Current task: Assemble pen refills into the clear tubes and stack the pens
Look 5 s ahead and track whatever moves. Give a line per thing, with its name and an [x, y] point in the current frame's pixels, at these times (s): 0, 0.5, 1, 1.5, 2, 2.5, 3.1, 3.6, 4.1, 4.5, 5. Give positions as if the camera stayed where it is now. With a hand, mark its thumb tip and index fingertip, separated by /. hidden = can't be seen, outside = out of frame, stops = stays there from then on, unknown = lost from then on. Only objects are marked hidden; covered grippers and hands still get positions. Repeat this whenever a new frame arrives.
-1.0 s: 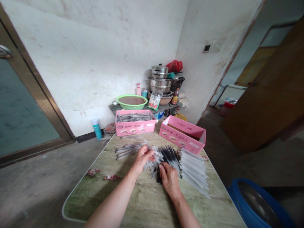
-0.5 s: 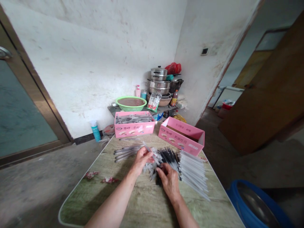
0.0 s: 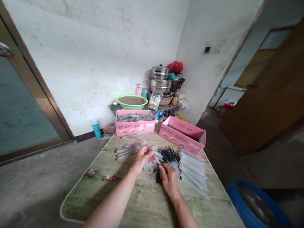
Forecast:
clear pen tube: [148, 147] [143, 145] [144, 145] [135, 143] [144, 144] [154, 154] [160, 165] [156, 163] [156, 162] [157, 162] [160, 169]
black pen refill: hidden [170, 160] [169, 162] [169, 162] [180, 163] [159, 163] hidden hidden hidden hidden hidden
left hand: [155, 151]/[152, 151] [149, 147]/[146, 146] [150, 148]/[148, 147] [142, 143]/[140, 143] [149, 149]/[146, 142] [157, 155]/[156, 148] [157, 156]/[158, 155] [156, 153]/[154, 157] [155, 152]/[153, 156] [155, 152]/[153, 155] [157, 155]/[158, 157]
right hand: [161, 166]/[159, 171] [172, 163]/[170, 163] [170, 164]/[170, 162] [172, 164]/[170, 164] [182, 164]/[182, 165] [161, 166]/[160, 168] [162, 165]/[156, 173] [159, 166]/[157, 173] [158, 166]/[157, 172] [159, 167]/[157, 172] [161, 166]/[156, 176]

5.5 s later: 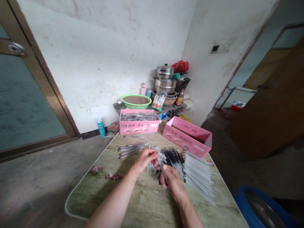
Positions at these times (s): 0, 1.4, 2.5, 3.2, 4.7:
clear pen tube: hidden hidden hidden [134, 140] [149, 148]
left hand: [160, 154]/[159, 158] [156, 149]/[158, 150] [139, 149]/[141, 147] [136, 139]/[135, 137] [151, 146]/[150, 148]
right hand: [163, 166]/[157, 174] [163, 168]/[162, 171] [188, 163]/[188, 156] [165, 167]/[163, 163] [162, 168]/[161, 171]

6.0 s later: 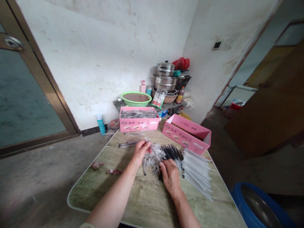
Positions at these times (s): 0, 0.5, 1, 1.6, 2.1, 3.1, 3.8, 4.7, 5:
clear pen tube: [149, 145] [147, 144] [141, 141] [137, 139] [145, 141] [147, 141] [156, 152] [159, 158] [160, 161]
black pen refill: hidden hidden [169, 165] [165, 157] [190, 155] [191, 160] [163, 160] hidden hidden
left hand: [151, 143]/[151, 145] [150, 142]/[149, 144] [146, 140]/[145, 141] [140, 138]/[139, 139] [149, 143]/[148, 141] [150, 144]/[150, 140] [151, 144]/[154, 143] [158, 149]/[156, 153] [158, 148]/[157, 150]
right hand: [161, 164]/[160, 165] [162, 164]/[162, 166] [167, 164]/[167, 163] [171, 162]/[169, 162] [195, 163]/[193, 161] [192, 164]/[191, 163] [164, 163]/[162, 163] [160, 164]/[160, 173] [164, 161]/[158, 169]

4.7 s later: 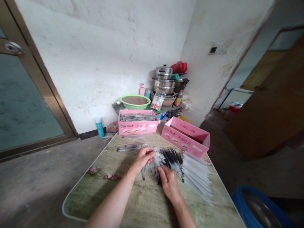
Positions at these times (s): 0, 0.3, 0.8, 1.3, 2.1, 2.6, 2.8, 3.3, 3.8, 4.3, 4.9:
clear pen tube: [157, 161] [159, 165] [160, 163] [158, 161] [158, 161] [159, 163] [159, 161] [162, 172] [158, 161] [197, 160] hidden
left hand: [157, 153]/[154, 157] [156, 152]/[155, 154] [155, 153]/[157, 153] [156, 152]/[153, 155] [156, 151]/[154, 159] [158, 153]/[160, 157] [158, 152]/[159, 156] [159, 154]/[160, 158] [154, 147]/[155, 149] [151, 152]/[154, 149] [154, 155]/[156, 154]
right hand: [159, 168]/[159, 177] [163, 165]/[157, 174] [163, 164]/[156, 173] [159, 169]/[159, 176] [160, 169]/[159, 170] [161, 167]/[158, 175] [160, 167]/[159, 172] [163, 165]/[156, 173] [162, 167]/[161, 165] [197, 165]/[196, 162] [194, 166]/[192, 163]

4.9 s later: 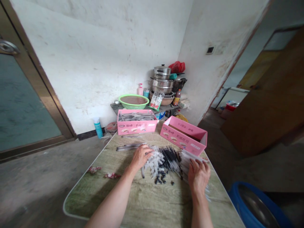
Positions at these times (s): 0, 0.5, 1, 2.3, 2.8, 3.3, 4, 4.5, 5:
clear pen tube: hidden hidden hidden [150, 146] [150, 146] [150, 146] [150, 146] [150, 145] [145, 143]
left hand: [153, 154]/[155, 152] [132, 146]/[135, 142] [136, 146]/[139, 144] [155, 149]/[154, 151] [155, 149]/[154, 151] [155, 149]/[153, 151] [155, 148]/[153, 151] [155, 148]/[153, 150] [151, 146]/[151, 148]
right hand: [192, 164]/[191, 160] [189, 163]/[189, 158] [182, 162]/[181, 157] [162, 165]/[161, 164] [161, 165]/[161, 166] [161, 165]/[160, 164] [161, 165]/[160, 164] [161, 165]/[161, 164] [167, 164]/[165, 161]

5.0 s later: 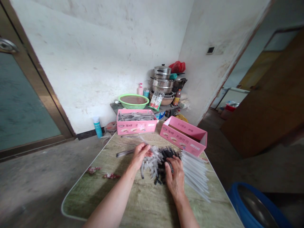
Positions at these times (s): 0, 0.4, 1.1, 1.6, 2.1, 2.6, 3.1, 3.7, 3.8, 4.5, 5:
clear pen tube: [144, 143] [135, 140] [156, 153] [158, 160] [158, 161] [159, 160] [158, 160] [160, 163] [158, 161] [183, 159] hidden
black pen refill: [169, 164] [167, 162] [162, 163] hidden hidden hidden hidden hidden hidden hidden hidden
left hand: [151, 146]/[150, 148] [141, 140]/[141, 142] [159, 155]/[159, 153] [155, 151]/[157, 151] [157, 152]/[153, 157] [156, 152]/[158, 155] [157, 153]/[153, 157] [157, 154]/[158, 156] [157, 154]/[156, 156] [156, 153]/[159, 149] [156, 157]/[160, 152]
right hand: [166, 164]/[165, 162] [169, 164]/[167, 163] [162, 165]/[160, 164] [161, 165]/[158, 173] [160, 166]/[159, 175] [162, 164]/[159, 172] [159, 167]/[158, 172] [162, 164]/[158, 173] [160, 165]/[158, 174] [184, 163]/[183, 157] [192, 163]/[191, 160]

